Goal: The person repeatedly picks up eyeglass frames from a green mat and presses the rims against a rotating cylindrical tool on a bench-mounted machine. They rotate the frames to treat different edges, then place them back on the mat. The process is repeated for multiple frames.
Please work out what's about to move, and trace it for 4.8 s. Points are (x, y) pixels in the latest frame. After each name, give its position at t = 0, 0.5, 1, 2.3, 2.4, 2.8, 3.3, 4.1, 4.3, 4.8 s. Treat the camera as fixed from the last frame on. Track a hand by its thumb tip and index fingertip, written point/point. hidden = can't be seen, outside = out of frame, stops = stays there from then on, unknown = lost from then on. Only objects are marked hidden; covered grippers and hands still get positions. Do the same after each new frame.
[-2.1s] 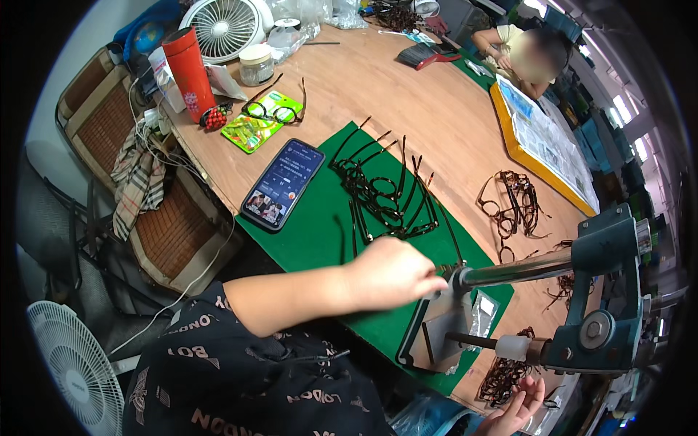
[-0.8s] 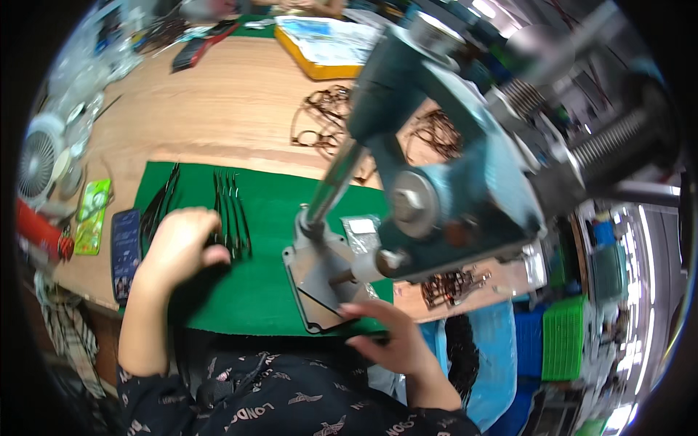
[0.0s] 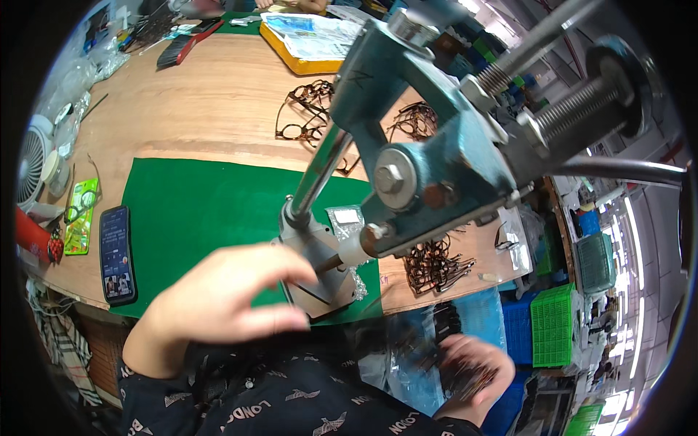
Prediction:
tangled bunch of tortoiseshell eyeglass frames: (308, 112) (308, 112) (282, 112) (180, 165) stops
round tortoiseshell eyeglass frame: hidden hidden hidden (249, 315) (259, 322) (259, 333) (271, 244) (275, 245) (275, 246) (280, 248)
left hand: (304, 324)/(307, 280) (273, 234)/(269, 221) (250, 208)/(231, 169) (194, 304)/(207, 313) (201, 336)/(221, 323) (209, 381)/(224, 304) (305, 334)/(263, 235) (307, 329)/(264, 238) (306, 330)/(265, 240) (308, 331)/(271, 241)
right hand: (461, 400)/(448, 356) (470, 222)/(483, 206) (319, 100)/(329, 98) (293, 322)/(279, 300) (307, 316)/(295, 310) (346, 321)/(341, 304) (378, 304)/(380, 301) (378, 301)/(380, 298) (376, 304)/(378, 300) (373, 305)/(376, 301)

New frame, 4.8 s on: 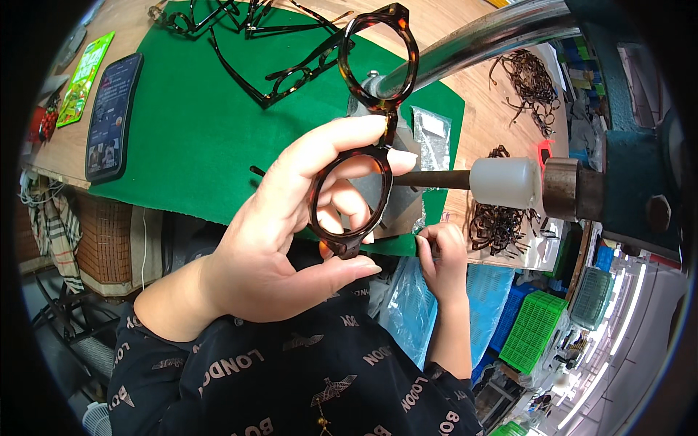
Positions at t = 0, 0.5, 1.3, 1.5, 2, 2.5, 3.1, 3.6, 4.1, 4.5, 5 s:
round tortoiseshell eyeglass frame: (375, 129) (375, 128) (375, 130) (377, 131) (378, 133) (379, 135) (401, 156) (394, 154) (403, 159) (454, 131) (495, 95)
left hand: (368, 274)/(366, 112) (369, 271)/(367, 112) (367, 271)/(366, 117) (367, 272)/(368, 116) (370, 272)/(369, 118) (367, 269)/(371, 119) (374, 271)/(399, 144) (376, 266)/(398, 144) (382, 273)/(405, 152) (446, 277)/(466, 124) (515, 224)/(503, 80)
right hand: (419, 240)/(425, 236) (424, 241)/(428, 239) (426, 236)/(432, 235) (423, 232)/(430, 233) (423, 240)/(428, 237) (424, 241)/(429, 237) (412, 261)/(420, 258) (382, 259)/(394, 252) (387, 264)/(400, 252) (457, 259)/(471, 253) unknown

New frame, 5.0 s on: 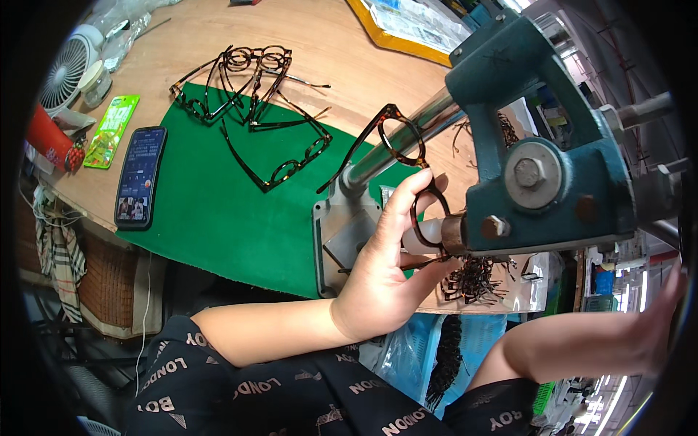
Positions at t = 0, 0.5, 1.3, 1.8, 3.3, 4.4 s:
round tortoiseshell eyeglass frame: (420, 177) (411, 193) (265, 199) (296, 280) (320, 319) (337, 300)
left hand: (450, 266)/(422, 166) (427, 288)/(404, 168) (293, 275)/(275, 184) (330, 348)/(319, 342) (348, 349)/(351, 347) (377, 326)/(377, 359)

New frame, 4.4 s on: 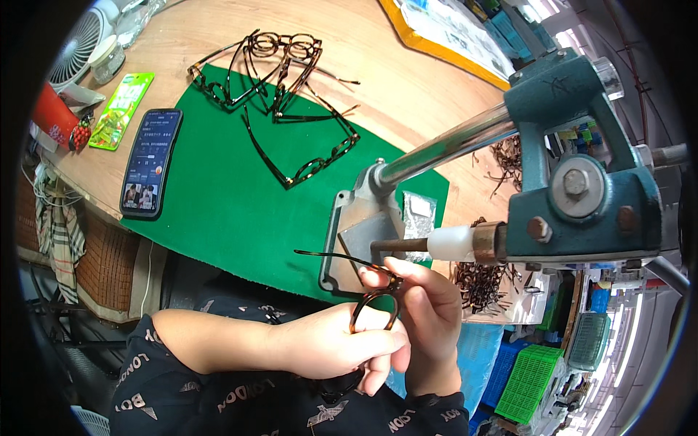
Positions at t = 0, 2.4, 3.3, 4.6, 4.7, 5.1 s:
round tortoiseshell eyeglass frame: (373, 316) (416, 250) (222, 196) stops
round amber tortoiseshell eyeglass frame: (324, 159) (324, 159) (324, 130) (398, 239) stops
left hand: (402, 339)/(398, 370) (453, 293)/(432, 328) (338, 124)/(341, 103) (366, 320)/(401, 252) (368, 317)/(401, 249) (377, 320)/(399, 242)
right hand: (406, 293)/(393, 261) (627, 377)/(662, 326) (402, 302)/(408, 298) (379, 312)/(384, 310) stops

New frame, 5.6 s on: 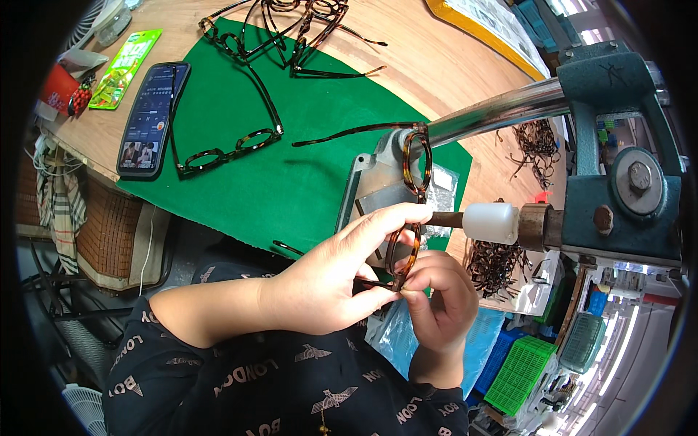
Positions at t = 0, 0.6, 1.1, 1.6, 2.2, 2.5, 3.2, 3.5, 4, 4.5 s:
left hand: (387, 297)/(421, 209) (387, 295)/(421, 207) (388, 296)/(422, 207) (387, 289)/(421, 207) (387, 293)/(422, 209) (387, 292)/(422, 206) (389, 294)/(419, 203) (391, 291)/(421, 204) (394, 296)/(424, 204) (401, 298)/(427, 201)

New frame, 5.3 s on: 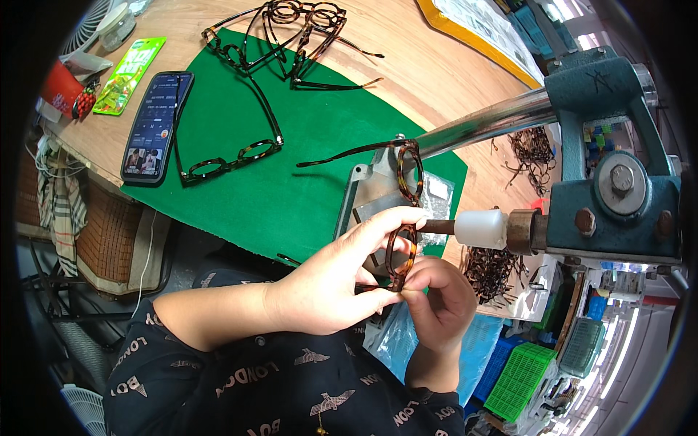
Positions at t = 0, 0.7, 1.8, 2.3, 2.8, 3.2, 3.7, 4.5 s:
round amber tortoiseshell eyeglass frame: (410, 213) (412, 213) (480, 152) (455, 157) (330, 207) (296, 276) (343, 298) (352, 303)
left hand: (390, 300)/(418, 210) (393, 300)/(418, 211) (491, 263)/(488, 148) (440, 289)/(447, 131) (352, 276)/(367, 195) (358, 345)/(353, 350) (369, 326)/(388, 311) (370, 331)/(379, 326)

